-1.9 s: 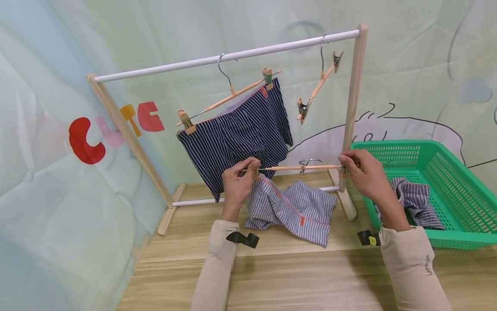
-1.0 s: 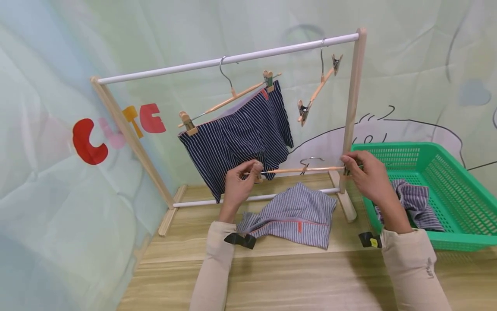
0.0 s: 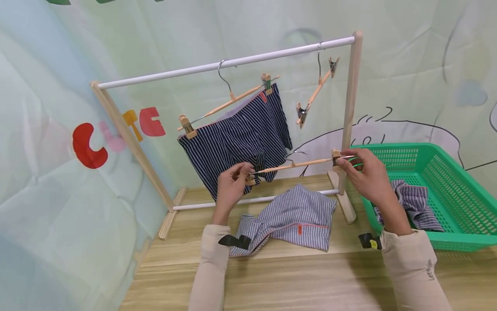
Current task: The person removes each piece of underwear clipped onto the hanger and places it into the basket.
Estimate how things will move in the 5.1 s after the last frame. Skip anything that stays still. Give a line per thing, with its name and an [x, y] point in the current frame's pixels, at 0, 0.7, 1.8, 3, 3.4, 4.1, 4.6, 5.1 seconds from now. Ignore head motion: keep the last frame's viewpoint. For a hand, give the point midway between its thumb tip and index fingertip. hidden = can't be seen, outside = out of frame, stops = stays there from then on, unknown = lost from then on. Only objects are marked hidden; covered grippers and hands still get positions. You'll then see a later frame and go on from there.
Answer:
wooden clip hanger: [294, 165] [283, 160] [270, 142] [265, 115] [269, 107] [270, 89] [270, 81] [273, 87]
left hand: [242, 166] [232, 163] [221, 157] [219, 141] [222, 130] [224, 112] [226, 104] [231, 105]

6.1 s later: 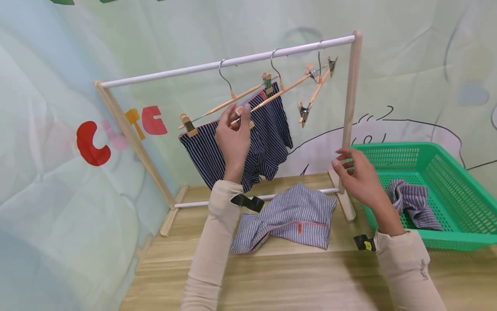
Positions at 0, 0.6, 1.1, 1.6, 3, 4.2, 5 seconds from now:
left hand: [232, 106] [236, 122] [248, 139] [256, 155] [258, 163] [253, 165] [252, 164]
right hand: [323, 157] [310, 163] [307, 166] [304, 169] [289, 196] [288, 210] [293, 197]

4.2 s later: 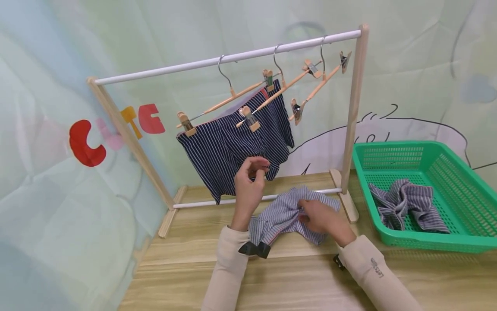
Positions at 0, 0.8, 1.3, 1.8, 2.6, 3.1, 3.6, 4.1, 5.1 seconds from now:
light gray striped underwear: [289, 214] [284, 217] [287, 211] [293, 206] [315, 186] [337, 176] [363, 172] [391, 168] [408, 163]
left hand: [254, 165] [253, 164] [252, 164] [251, 164] [247, 162] [246, 161] [245, 161] [244, 160] [241, 158]
right hand: [289, 211] [295, 197] [296, 186] [302, 181] [334, 162] [362, 155] [394, 151] [427, 148] [443, 146]

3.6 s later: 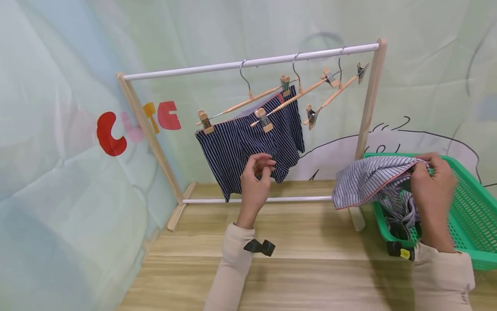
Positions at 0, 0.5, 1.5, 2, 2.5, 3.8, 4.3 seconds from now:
light gray striped underwear: [373, 180] [401, 177] [418, 175] [422, 173] [427, 173] [411, 195] [406, 196]
left hand: [259, 162] [258, 161] [255, 159] [255, 159] [254, 159] [252, 158] [246, 156]
right hand: [405, 162] [438, 161] [454, 160] [458, 161] [456, 163] [416, 182] [396, 195]

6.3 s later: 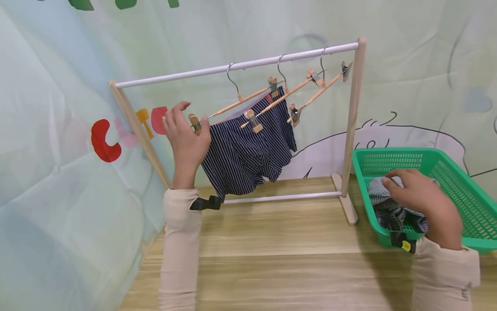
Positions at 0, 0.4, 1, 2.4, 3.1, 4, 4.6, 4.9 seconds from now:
wooden clip hanger: [240, 101] [241, 101] [241, 102] [240, 108] [245, 125] [261, 147] [277, 159] [284, 164]
navy striped underwear: [247, 149] [248, 149] [246, 152] [250, 157] [253, 170] [262, 185] [269, 190] [274, 194]
left hand: [188, 111] [191, 112] [196, 113] [189, 122] [193, 139] [209, 158] [220, 166] [226, 168]
right hand: [371, 178] [365, 178] [364, 179] [360, 178] [354, 173] [349, 169] [340, 161] [336, 155]

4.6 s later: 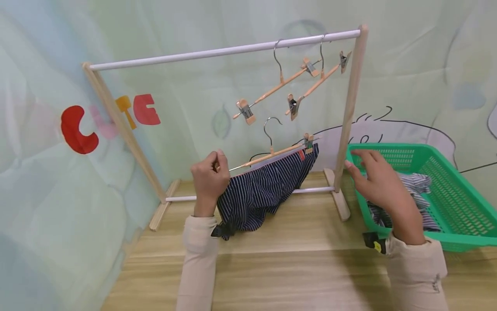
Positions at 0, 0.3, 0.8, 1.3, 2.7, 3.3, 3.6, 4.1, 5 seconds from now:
wooden clip hanger: [272, 155] [279, 159] [287, 165] [293, 169] [292, 173] [292, 174] [292, 174] [291, 174] [292, 178]
navy striped underwear: [264, 187] [269, 191] [274, 192] [276, 196] [275, 201] [279, 202] [279, 202] [278, 214] [278, 214]
left hand: [211, 161] [217, 163] [224, 165] [230, 167] [230, 165] [230, 164] [226, 163] stops
right hand: [338, 157] [334, 151] [329, 149] [323, 155] [329, 145] [331, 145] [332, 146] [331, 148] [334, 153]

